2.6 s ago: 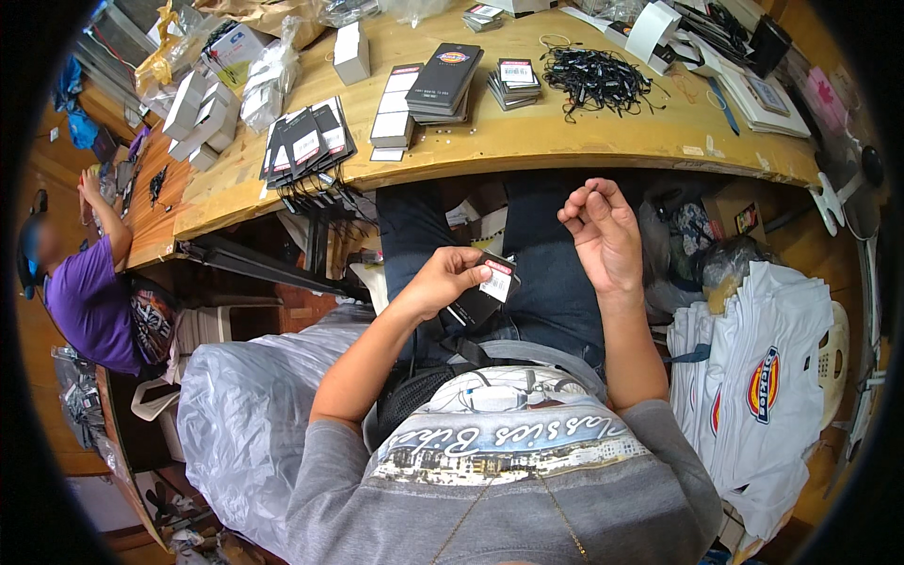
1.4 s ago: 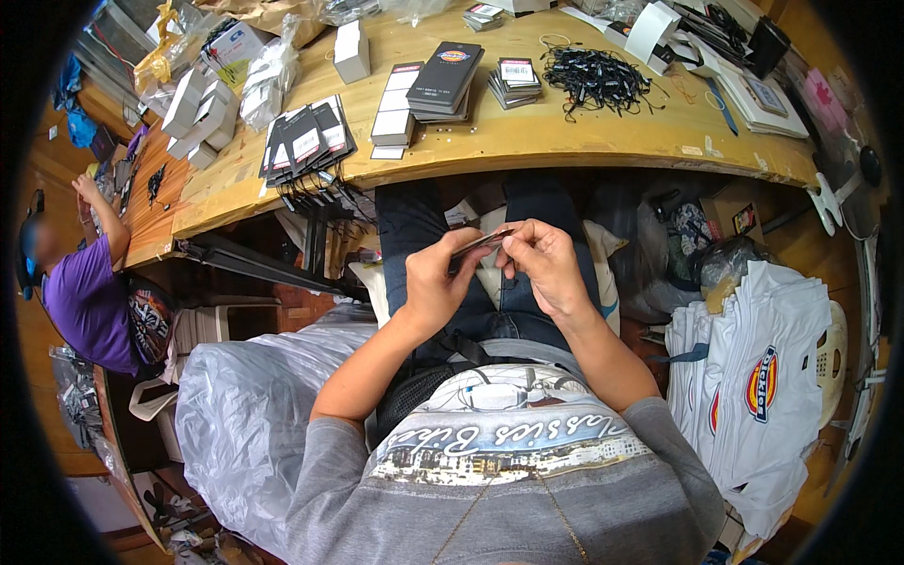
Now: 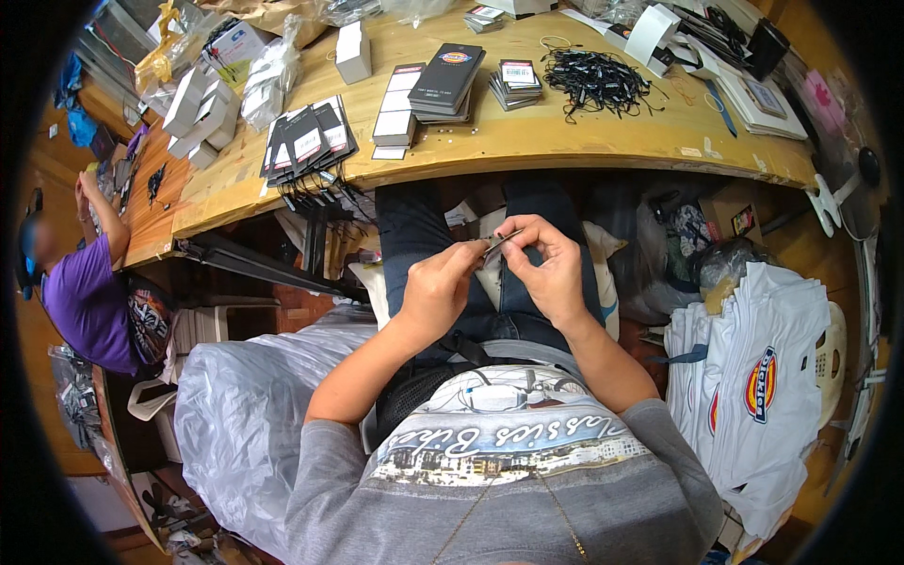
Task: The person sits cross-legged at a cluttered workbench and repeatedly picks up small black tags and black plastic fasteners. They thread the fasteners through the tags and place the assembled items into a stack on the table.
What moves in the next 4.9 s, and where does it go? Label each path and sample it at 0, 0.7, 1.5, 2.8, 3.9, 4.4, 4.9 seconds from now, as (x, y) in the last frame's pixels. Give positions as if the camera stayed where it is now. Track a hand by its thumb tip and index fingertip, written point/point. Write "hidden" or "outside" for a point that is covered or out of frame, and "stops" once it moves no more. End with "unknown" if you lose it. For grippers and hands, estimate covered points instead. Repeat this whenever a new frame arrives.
black hang tag set with barcode label: (494, 247) (490, 244) (500, 251) (493, 265) (483, 283) (480, 286) (489, 292)
black string fastener: hidden hidden hidden hidden (459, 243) (526, 254) (514, 253)
left hand: (469, 262)/(482, 242) (474, 251)/(473, 237) (471, 264)/(480, 249) (477, 261)/(487, 249) (401, 204)/(411, 209) (412, 223)/(421, 210) (489, 254)/(481, 230)
right hand: (506, 249)/(512, 249) (501, 256)/(514, 252) (505, 260)/(518, 259) (494, 275)/(505, 255) (488, 286)/(485, 270) (503, 258)/(508, 244) (533, 243)/(518, 239)

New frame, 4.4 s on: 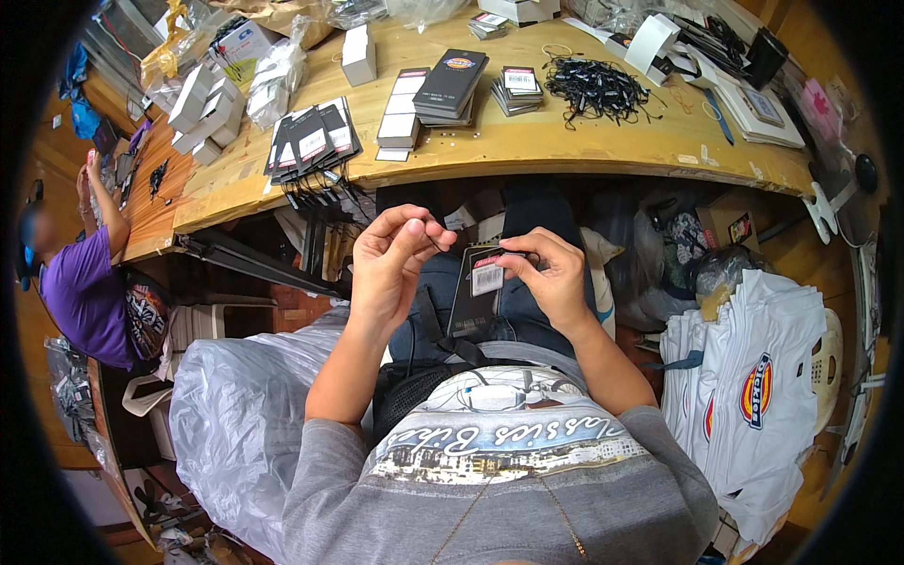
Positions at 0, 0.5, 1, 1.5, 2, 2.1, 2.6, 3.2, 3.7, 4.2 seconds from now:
black hang tag set with barcode label: (479, 287) (488, 293) (491, 286) (494, 266) (554, 242) (554, 243) (540, 237) (312, 120) (335, 126) (335, 126)
black string fastener: (525, 256) (513, 255) (518, 256) (521, 240) (550, 147) (550, 148) (550, 143) hidden hidden hidden
left hand: (415, 222)/(423, 210) (489, 255)/(482, 232) (498, 262)/(488, 241) (506, 231)/(490, 218) (544, 192)/(554, 183) (544, 184)/(559, 183) (537, 228)/(548, 215) (294, 103)/(313, 92) (401, 110)/(408, 62) (399, 83)/(392, 47)
right hand: (502, 260)/(508, 246) (533, 245)/(517, 241) (532, 244)/(525, 248) (530, 245)/(525, 235) (552, 138)/(558, 135) (549, 137)/(557, 136) (545, 142)/(554, 142) (386, 228)/(375, 227) (461, 66)/(483, 38) (453, 61)/(464, 32)

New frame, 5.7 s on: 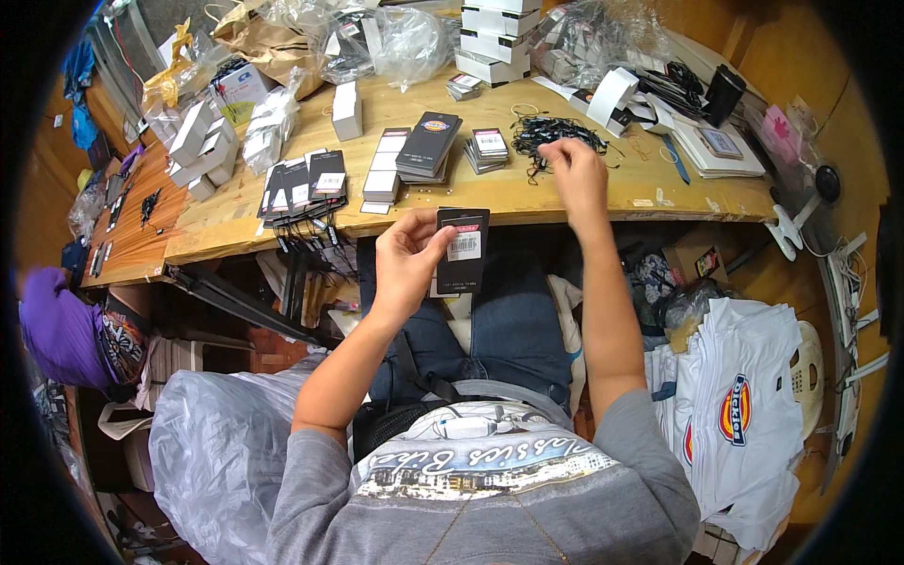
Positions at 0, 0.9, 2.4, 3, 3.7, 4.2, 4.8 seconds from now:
black hang tag set with barcode label: (460, 251) (482, 254) (457, 269) (461, 273) (470, 265) (466, 269) (477, 268)
black string fastener: hidden (543, 147) (495, 258) (488, 262) hidden hidden hidden
left hand: (452, 229)/(449, 217) (472, 230)/(472, 215) (462, 260)/(441, 246) (472, 276)/(458, 263) (461, 276)/(457, 257) (445, 265)/(459, 252) (455, 277)/(463, 262)
right hand: (541, 146)/(549, 154) (560, 122)/(559, 115) (494, 271)/(499, 268) (486, 272)/(493, 273) (491, 272)/(501, 268) (491, 271)/(501, 268) (491, 279)/(499, 274)

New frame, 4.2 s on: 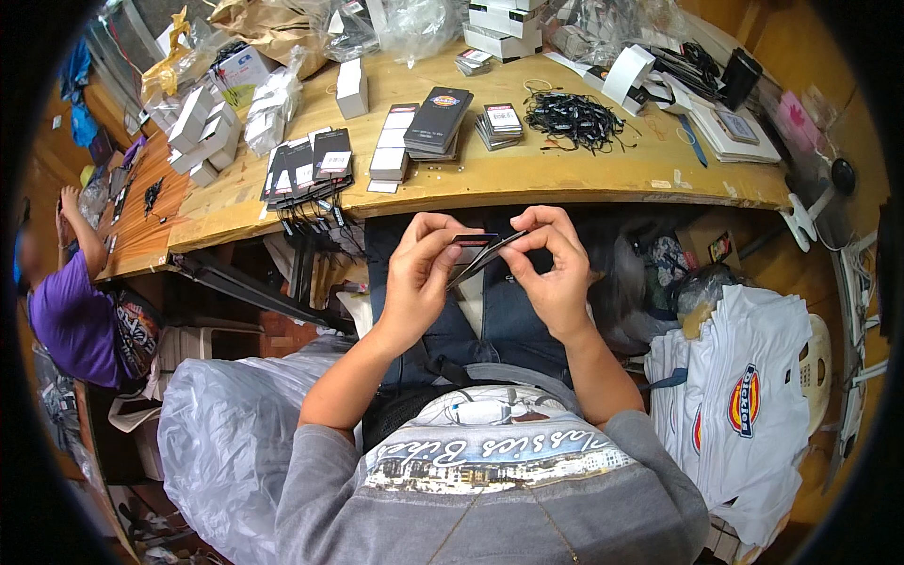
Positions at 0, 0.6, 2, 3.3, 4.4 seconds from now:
black hang tag set with barcode label: (480, 250) (492, 248) (476, 295) (495, 265) (493, 269)
black string fastener: hidden hidden hidden (513, 251) (529, 229)
left hand: (457, 246)/(473, 232) (468, 259)/(477, 243) (485, 275)/(481, 266) (495, 256)/(492, 227) (500, 245)/(519, 220)
right hand: (506, 252)/(517, 249) (506, 261)/(515, 256) (489, 278)/(504, 250) (526, 250)/(522, 236) (542, 221)/(538, 218)

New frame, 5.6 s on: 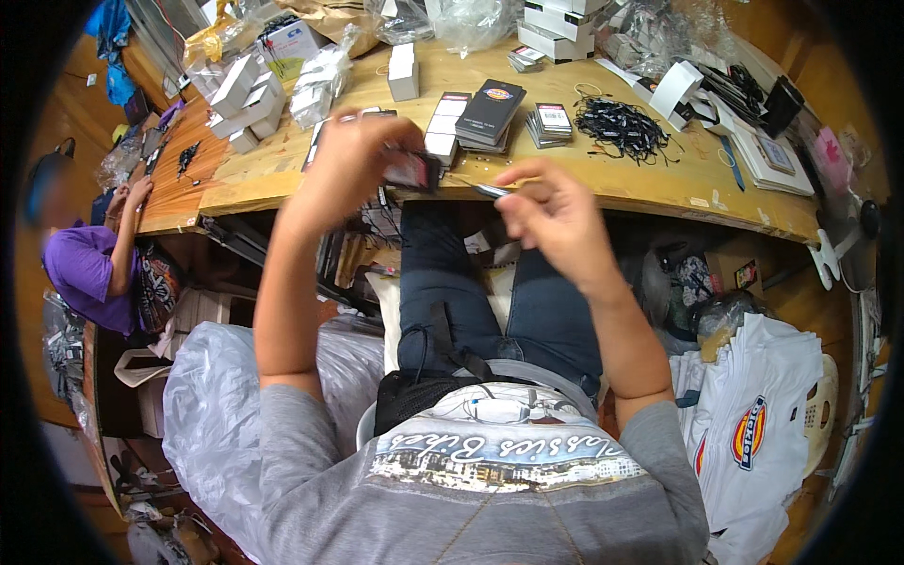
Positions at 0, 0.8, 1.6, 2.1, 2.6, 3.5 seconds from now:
black hang tag set with barcode label: (408, 169) (386, 135) stops
black hang tag set with barcode label: (490, 109) (490, 109) (467, 100) (494, 168) (525, 215) (525, 241)
left hand: (393, 156)/(416, 144) (446, 138)/(455, 83) (439, 61)/(440, 56) (471, 125)/(466, 125) (513, 187)/(506, 184) (524, 215)/(512, 208)
right hand: (504, 201)/(500, 185) (488, 112)/(516, 79) (482, 56)/(475, 39) (550, 115)/(555, 97) (539, 187)/(548, 178) (621, 87)/(624, 80)

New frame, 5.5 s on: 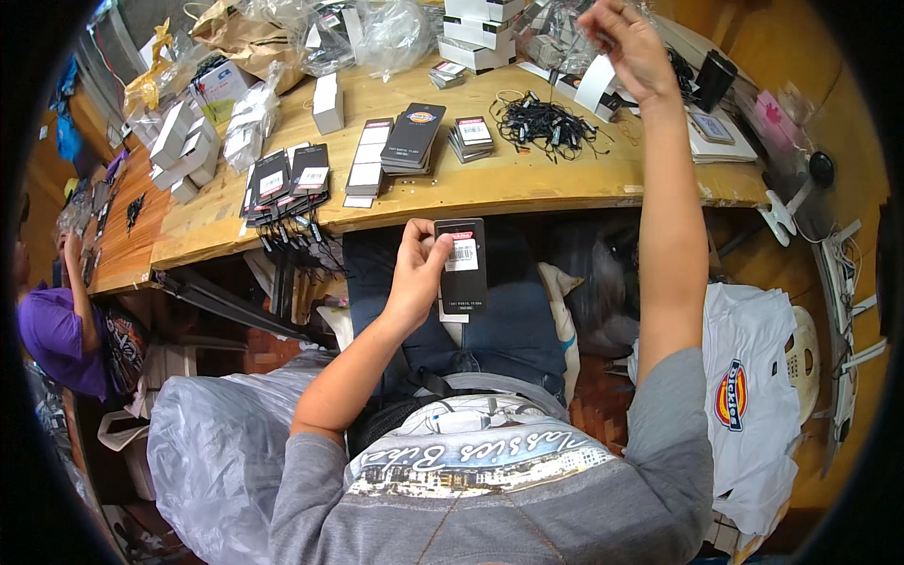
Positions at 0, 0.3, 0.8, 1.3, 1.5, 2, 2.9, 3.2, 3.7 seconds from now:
black hang tag set with barcode label: (460, 267) (465, 265) (447, 263) (441, 255) (448, 254) (438, 253) (464, 255) stops
black string fastener: (559, 68) (586, 45) (528, 151) (473, 249) hidden hidden hidden hidden hidden
left hand: (450, 235)/(444, 231) (449, 230)/(451, 224) (454, 241)/(437, 224) (450, 253)/(432, 238) (452, 259)/(442, 243) (450, 257)/(435, 240) (458, 267)/(450, 250) stops
right hand: (594, 15)/(587, 17) outside (515, 217)/(515, 212) (470, 258)/(477, 257) (471, 256)/(477, 259) (465, 259)/(470, 259) (473, 258)/(478, 259) (471, 262)/(474, 263) (474, 262)/(473, 250)

